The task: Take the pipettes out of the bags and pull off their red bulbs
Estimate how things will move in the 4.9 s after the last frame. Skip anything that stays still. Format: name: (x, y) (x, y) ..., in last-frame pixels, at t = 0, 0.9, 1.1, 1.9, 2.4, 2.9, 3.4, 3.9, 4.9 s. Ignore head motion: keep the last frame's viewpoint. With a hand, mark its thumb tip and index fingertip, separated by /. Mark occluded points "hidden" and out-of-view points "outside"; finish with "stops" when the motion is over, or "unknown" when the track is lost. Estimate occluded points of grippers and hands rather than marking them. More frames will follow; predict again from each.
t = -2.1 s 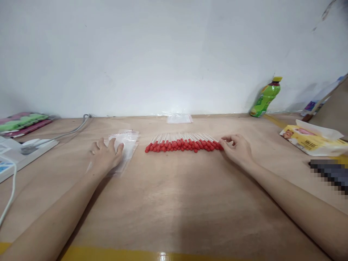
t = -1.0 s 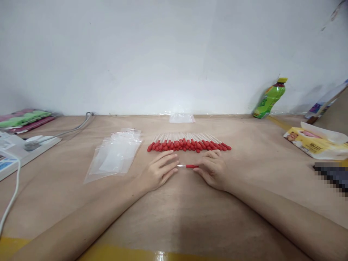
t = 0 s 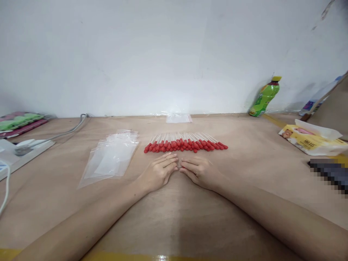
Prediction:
red rubber bulb: (187, 167) (192, 168) (198, 161) (191, 157) (203, 154) (214, 154) (216, 155) hidden hidden
clear pipette tube: (175, 167) (177, 169) (169, 162) (139, 150) (181, 155) (190, 156) stops
red rubber bulb: hidden hidden hidden hidden hidden hidden hidden (169, 139) (177, 164)
clear pipette tube: hidden hidden hidden hidden hidden hidden hidden (180, 133) (191, 166)
left hand: (176, 169)/(181, 164) (172, 168)/(177, 167) (166, 164)/(169, 163) (137, 154)/(140, 147) (181, 162)/(179, 160) (192, 157)/(187, 158) (179, 146)/(175, 145) (172, 142)/(173, 138) (179, 170)/(183, 162)
right hand: (183, 169)/(179, 168) (193, 169)/(185, 168) (193, 163)/(190, 160) (189, 160)/(189, 159) (202, 157)/(202, 157) (211, 156)/(215, 156) (211, 156)/(214, 155) (198, 176)/(194, 165) (194, 168)/(191, 166)

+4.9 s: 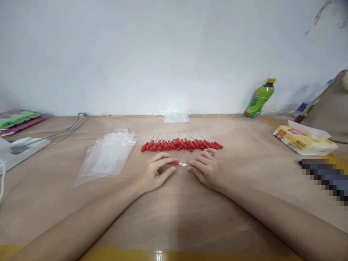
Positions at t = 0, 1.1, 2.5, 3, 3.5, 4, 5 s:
red rubber bulb: (172, 163) (158, 160) (136, 150) stops
red rubber bulb: hidden hidden (144, 147) (157, 151) (170, 165) (172, 169) (170, 173)
clear pipette tube: hidden hidden (150, 139) (170, 144) (184, 164) (183, 169) (181, 173)
left hand: (174, 168)/(179, 161) (159, 161)/(162, 159) (145, 146)/(143, 146) (151, 154)/(153, 151) (171, 171)/(175, 160) (174, 172)/(178, 167) (172, 175)/(176, 174)
right hand: (190, 167)/(187, 165) (195, 165)/(191, 162) (176, 173)/(180, 160) (187, 160)/(190, 143) (181, 166)/(181, 166) (180, 170)/(178, 171) (181, 175)/(180, 177)

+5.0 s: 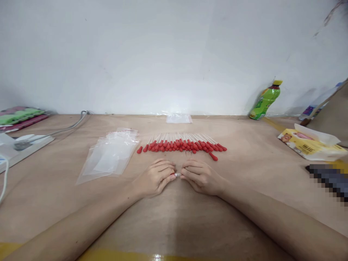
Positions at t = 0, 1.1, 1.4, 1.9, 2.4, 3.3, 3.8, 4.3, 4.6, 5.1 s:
red rubber bulb: (172, 175) (171, 177) (159, 161) (140, 149) stops
clear pipette tube: (184, 175) (182, 177) (189, 166) (182, 155) (183, 161) (183, 161) hidden hidden hidden hidden
red rubber bulb: hidden hidden (146, 148) (146, 148) (145, 148) (163, 156) (171, 170) (174, 170) (175, 173) (173, 175)
clear pipette tube: hidden hidden (151, 139) (151, 139) (151, 139) (178, 153) (185, 169) (185, 170) (184, 173) (183, 175)
left hand: (174, 177)/(178, 176) (172, 180)/(176, 178) (160, 163)/(164, 162) (139, 146)/(137, 141) (143, 146)/(140, 146) (157, 159)/(159, 155) (174, 174)/(177, 161) (177, 173)/(181, 166) (177, 176)/(179, 173) (175, 177)/(178, 175)
right hand: (184, 177)/(182, 179) (186, 180)/(182, 177) (193, 171)/(188, 167) (186, 158)/(182, 158) (177, 170)/(181, 166) (188, 169)/(190, 148) (186, 170)/(180, 168) (185, 173)/(179, 168) (187, 175)/(181, 175) (187, 178)/(182, 176)

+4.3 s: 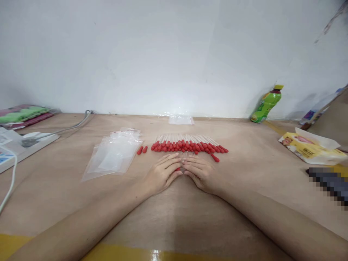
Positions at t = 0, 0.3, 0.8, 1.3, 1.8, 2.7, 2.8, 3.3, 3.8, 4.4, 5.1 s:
red rubber bulb: (177, 169) (177, 173) (176, 174) (154, 148) (142, 146) stops
clear pipette tube: (188, 170) (187, 173) (185, 175) (195, 162) (188, 159) (186, 162) hidden hidden hidden hidden hidden
red rubber bulb: hidden hidden hidden hidden (154, 147) (153, 147) (165, 154) (174, 167) (176, 168) (177, 169) (176, 172)
clear pipette tube: hidden hidden hidden hidden (158, 138) (159, 139) (180, 146) (189, 167) (186, 168) (186, 169) (185, 172)
left hand: (180, 173)/(184, 165) (179, 175)/(181, 173) (177, 176)/(181, 175) (156, 152)/(159, 150) (146, 145)/(142, 143) (154, 147)/(155, 145) (160, 155)/(161, 153) (169, 167)/(173, 167) (176, 171)/(181, 166) (178, 172)/(182, 166) (177, 174)/(181, 171)
right hand: (187, 173)/(181, 168) (189, 175)/(183, 174) (189, 178)/(184, 175) (199, 164)/(193, 158) (191, 162)/(189, 165) (189, 164)/(190, 152) (192, 164)/(194, 147) (187, 171)/(186, 167) (185, 171)/(185, 169) (183, 171)/(181, 170) (186, 174)/(184, 174)

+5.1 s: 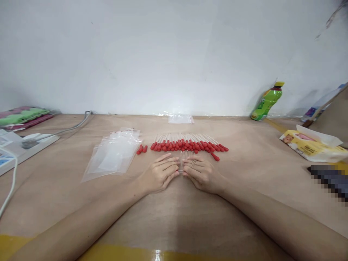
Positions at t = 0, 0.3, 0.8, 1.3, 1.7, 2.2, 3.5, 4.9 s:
red rubber bulb: (176, 172) (174, 173) (173, 174) (131, 138) (135, 147) hidden (137, 148) (137, 148)
clear pipette tube: (185, 172) (185, 173) (185, 174) (183, 154) (183, 158) (183, 163) hidden hidden
red rubber bulb: hidden hidden hidden (153, 147) (153, 147) (153, 146) (174, 169) (175, 175)
clear pipette tube: hidden hidden hidden (157, 138) (157, 138) (157, 138) (187, 169) (185, 175)
left hand: (177, 173)/(181, 170) (176, 175)/(179, 172) (174, 175)/(177, 174) (133, 141)/(135, 136) (141, 145)/(139, 145) (155, 148)/(154, 145) (175, 177)/(179, 162) (175, 177)/(180, 174)
right hand: (186, 173)/(184, 174) (186, 174)/(183, 173) (190, 176)/(184, 173) (189, 158)/(184, 153) (183, 161)/(181, 164) (172, 174)/(180, 167) (187, 170)/(182, 168) (186, 177)/(182, 176)

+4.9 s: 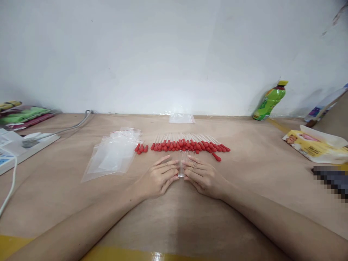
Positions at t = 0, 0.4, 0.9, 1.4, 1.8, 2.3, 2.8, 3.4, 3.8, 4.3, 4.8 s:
red rubber bulb: (176, 175) (176, 178) (131, 135) (136, 145) stops
clear pipette tube: (186, 175) (186, 177) (190, 156) (181, 156) (182, 160) (183, 164) (183, 164) hidden hidden hidden hidden
red rubber bulb: hidden hidden (153, 147) (153, 147) (153, 147) (155, 146) (163, 150) (173, 167) (176, 170) (175, 175) (174, 177)
clear pipette tube: hidden hidden (158, 138) (158, 138) (158, 138) (158, 138) (178, 146) (187, 168) (186, 170) (185, 176) (184, 178)
left hand: (176, 177)/(181, 175) (175, 179)/(179, 176) (134, 139)/(136, 133) (139, 143)/(137, 144) (151, 148)/(150, 145) (159, 146)/(158, 146) (157, 154)/(158, 150) (175, 175)/(180, 161) (178, 173)/(183, 167) (175, 178)/(180, 174) (175, 180)/(177, 177)
right hand: (187, 178)/(183, 177) (193, 181)/(186, 177) (197, 162)/(191, 155) (182, 162)/(180, 162) (171, 169)/(179, 164) (188, 173)/(190, 170) (192, 169)/(192, 151) (190, 169)/(185, 167) (184, 174)/(179, 167) (185, 178)/(181, 176) (188, 181)/(183, 179)

